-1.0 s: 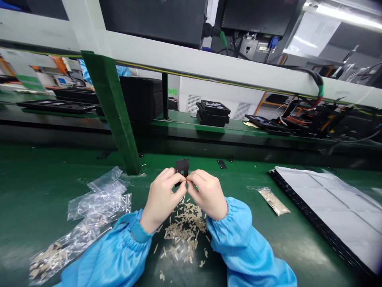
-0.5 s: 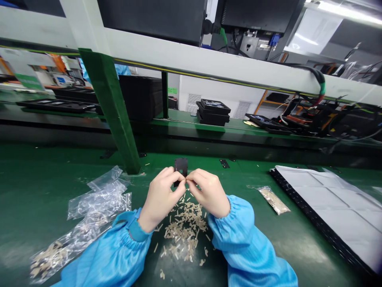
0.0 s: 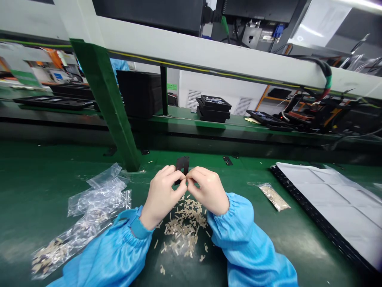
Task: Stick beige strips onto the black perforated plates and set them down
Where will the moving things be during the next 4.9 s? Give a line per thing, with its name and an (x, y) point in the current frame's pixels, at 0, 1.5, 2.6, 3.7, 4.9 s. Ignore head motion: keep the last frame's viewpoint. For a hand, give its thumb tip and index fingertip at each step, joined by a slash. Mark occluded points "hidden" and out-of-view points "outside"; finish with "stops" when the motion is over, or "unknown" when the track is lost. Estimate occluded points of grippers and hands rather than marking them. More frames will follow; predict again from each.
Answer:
left hand: (182, 179)/(183, 185) (178, 172)/(179, 181) (181, 175)/(184, 179) stops
right hand: (189, 178)/(186, 183) (195, 173)/(198, 182) (194, 172)/(194, 178) (191, 175)/(194, 180) (195, 176)/(194, 183)

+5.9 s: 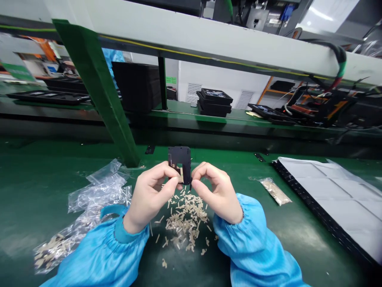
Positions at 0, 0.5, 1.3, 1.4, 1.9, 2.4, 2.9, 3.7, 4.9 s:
black perforated plate: (180, 163) (184, 169) (187, 172) (186, 172) (188, 172) (187, 172) (193, 149) hidden (235, 156)
beige adhesive strip: (181, 175) (182, 178) (183, 178) (183, 178) (184, 177) (184, 183) (179, 165) (171, 154) (187, 166)
left hand: (176, 178)/(179, 186) (177, 182)/(178, 192) (184, 180)/(181, 189) (184, 179)/(181, 187) (185, 179)/(181, 187) (182, 189)/(183, 198) (175, 167)/(176, 173) (171, 157)/(173, 163) (186, 173)/(191, 174)
right hand: (193, 179)/(197, 186) (193, 183)/(200, 190) (193, 186)/(195, 192) (193, 186)/(194, 190) (184, 194)/(191, 183) (197, 195)/(202, 204) (200, 162)/(201, 170) unknown

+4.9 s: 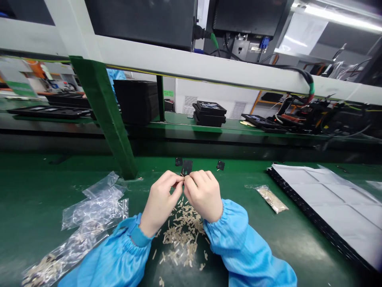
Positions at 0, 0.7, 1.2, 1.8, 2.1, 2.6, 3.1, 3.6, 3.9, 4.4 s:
black perforated plate: (187, 167) (187, 170) (186, 171) (187, 175) (182, 175) (185, 192) (187, 191) (179, 172) (181, 175) (182, 177)
beige adhesive strip: (183, 176) (182, 178) (184, 180) (183, 184) (177, 176) (183, 186) (184, 187) hidden hidden hidden
left hand: (183, 183)/(187, 184) (181, 182)/(184, 188) (179, 184)/(182, 188) (180, 183)/(183, 189) (174, 178)/(176, 185) (182, 184)/(182, 193) (184, 186)/(184, 195) (176, 187)/(177, 190) (178, 191)/(182, 195) (179, 192)/(181, 196)
right hand: (186, 180)/(187, 184) (186, 182)/(187, 188) (190, 182)/(192, 190) (185, 182)/(184, 187) (192, 178)/(193, 186) (191, 184)/(187, 188) (193, 184)/(187, 190) (192, 183)/(193, 188) (193, 185)/(194, 192) (192, 186)/(193, 191)

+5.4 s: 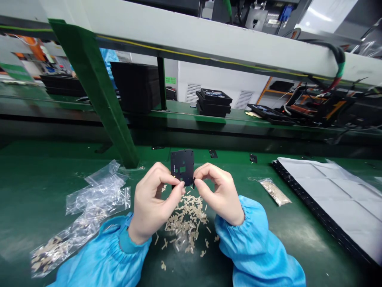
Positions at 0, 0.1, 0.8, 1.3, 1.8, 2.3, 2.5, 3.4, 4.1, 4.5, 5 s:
black perforated plate: (182, 167) (182, 167) (183, 169) (183, 169) (184, 171) (187, 173) (190, 173) (192, 175) (188, 178) (186, 178) (185, 178)
left hand: (181, 184)/(179, 186) (181, 185)/(179, 186) (182, 185)/(179, 189) (181, 184)/(174, 187) (182, 185)/(174, 187) (184, 185)/(176, 187) (186, 185)/(177, 187) (193, 187)/(183, 189) (186, 190)/(175, 190) stops
right hand: (196, 180)/(198, 185) (196, 180)/(198, 186) (198, 181)/(200, 188) (200, 182)/(200, 184) (196, 187)/(201, 195) (195, 190)/(204, 194) (197, 187)/(201, 194) (197, 184)/(199, 191) (190, 214)/(191, 199) (194, 197)/(195, 197) (198, 197)/(200, 200)

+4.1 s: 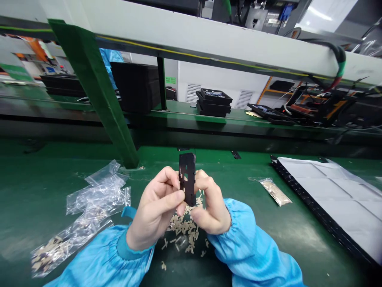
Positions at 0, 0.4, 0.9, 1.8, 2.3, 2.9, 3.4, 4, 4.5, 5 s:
black perforated plate: (187, 178) (189, 178) (190, 178) (209, 156) (211, 154) (236, 155) stops
left hand: (186, 190)/(175, 190) (186, 190)/(176, 189) (185, 191)/(178, 191) (179, 194)/(180, 191) (174, 214)/(176, 219) (167, 211)/(168, 215) (174, 216)/(174, 218) (188, 181)/(187, 185) (186, 181)/(188, 183) (184, 180)/(184, 186)
right hand: (190, 214)/(191, 199) (194, 197)/(194, 197) (198, 197)/(200, 200) (209, 159)/(209, 161) (212, 160)/(212, 160) (182, 215)/(181, 216) (182, 222)/(182, 223) (190, 183)/(190, 185) (194, 178)/(190, 185) (193, 179)/(194, 185)

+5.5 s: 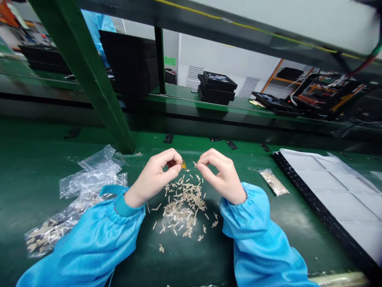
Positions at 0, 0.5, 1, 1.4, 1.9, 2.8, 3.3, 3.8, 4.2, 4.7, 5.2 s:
black perforated plate: (169, 138) (169, 138) (177, 138) (181, 137) (192, 134) (200, 151) (200, 152) (201, 152) (199, 150) stops
beige adhesive strip: (184, 165) (188, 171) (206, 154) (209, 154) (210, 150) hidden hidden hidden hidden hidden hidden
left hand: (182, 166)/(179, 170) (186, 173)/(182, 176) (179, 141)/(177, 138) (185, 140)/(182, 136) (187, 145)/(183, 153) (187, 169)/(184, 182) (187, 170)/(185, 181) (187, 171)/(185, 180) (186, 167)/(184, 181) (184, 165)/(181, 178) (184, 164)/(186, 168)
right hand: (197, 165)/(197, 173) (192, 170)/(188, 173) (209, 152)/(210, 156) (211, 154)/(213, 158) (215, 153)/(215, 159) (210, 166)/(211, 175) (211, 165)/(215, 175) (210, 167)/(216, 176) (209, 169)/(213, 176) (211, 169)/(214, 178) (212, 171)/(216, 179)

